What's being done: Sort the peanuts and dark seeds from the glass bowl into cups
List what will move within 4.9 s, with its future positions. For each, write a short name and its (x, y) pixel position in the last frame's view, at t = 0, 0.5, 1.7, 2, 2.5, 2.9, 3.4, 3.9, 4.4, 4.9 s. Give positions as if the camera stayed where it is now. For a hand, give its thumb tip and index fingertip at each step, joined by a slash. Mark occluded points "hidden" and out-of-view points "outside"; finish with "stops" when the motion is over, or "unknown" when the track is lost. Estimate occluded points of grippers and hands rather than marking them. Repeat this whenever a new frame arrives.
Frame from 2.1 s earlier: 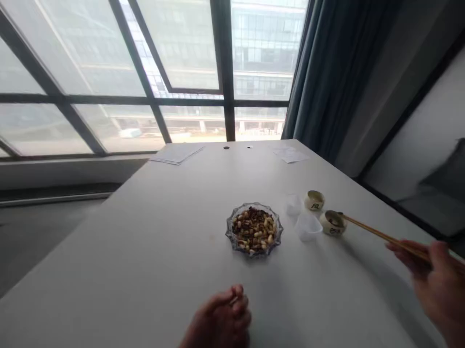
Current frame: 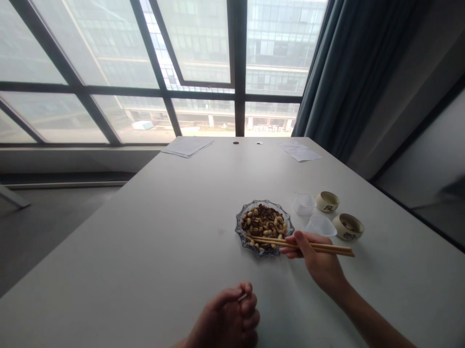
pair of wooden chopsticks: (299, 245) (307, 247) (306, 244) (313, 239) (435, 249) (442, 271) (322, 239) (295, 229) (296, 230) (408, 243)
right hand: (294, 233)/(285, 240) (296, 238)/(289, 244) (304, 230)/(295, 237) (315, 226)/(303, 231) outside/(436, 245) (445, 255)/(423, 255) (310, 233)/(302, 236) (283, 229)/(282, 233) (288, 224)/(280, 227) (411, 229)/(390, 227)

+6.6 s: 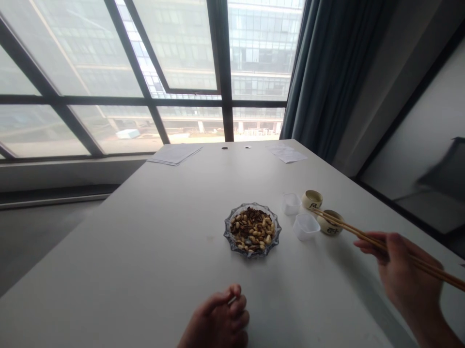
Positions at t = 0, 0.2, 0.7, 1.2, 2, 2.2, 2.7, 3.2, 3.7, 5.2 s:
pair of wooden chopsticks: (381, 246) (336, 235) (286, 230) (281, 234) (279, 235) (280, 234) (281, 234) (279, 231) (277, 231) (403, 233)
right hand: (384, 232)/(371, 234) (326, 224)/(316, 228) (270, 228)/(279, 245) (264, 232)/(270, 247) (263, 232)/(269, 248) (263, 230)/(270, 248) (263, 234)/(272, 250) (265, 229)/(272, 245) (265, 225)/(272, 246) (411, 217)/(393, 229)

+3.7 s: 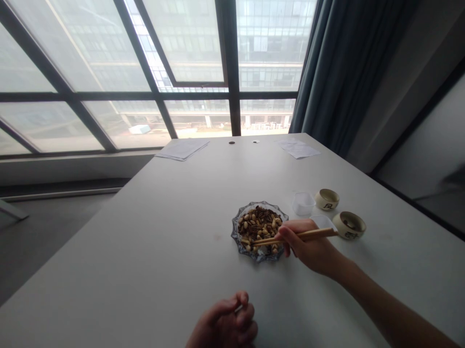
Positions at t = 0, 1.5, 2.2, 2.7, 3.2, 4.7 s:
pair of wooden chopsticks: (292, 237) (449, 247) (316, 244) (305, 246) (303, 245) (301, 247)
right hand: (278, 230)/(286, 254) (461, 228)/(434, 241) (301, 233)/(296, 248) (292, 235)/(288, 248) (290, 235)/(284, 246) (290, 241)/(285, 250)

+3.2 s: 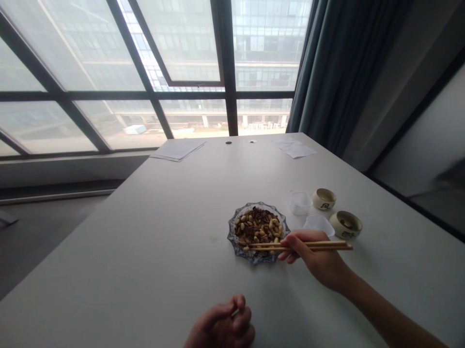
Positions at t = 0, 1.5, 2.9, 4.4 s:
pair of wooden chopsticks: (299, 246) (297, 249) (296, 247) (290, 241)
right hand: (286, 236)/(281, 248) (286, 242)/(282, 251) (286, 239)/(282, 246) (283, 225)/(279, 242)

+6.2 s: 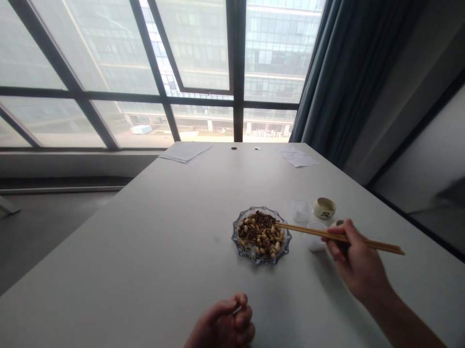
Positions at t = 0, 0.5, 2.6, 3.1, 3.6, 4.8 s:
pair of wooden chopsticks: (337, 237) (428, 264) (352, 217) (435, 254) (426, 260) (294, 229)
right hand: (347, 219)/(330, 233) (421, 245)/(407, 249) (346, 198)/(339, 213) (445, 237)/(431, 249) (424, 243)/(413, 251) (282, 223)/(283, 236)

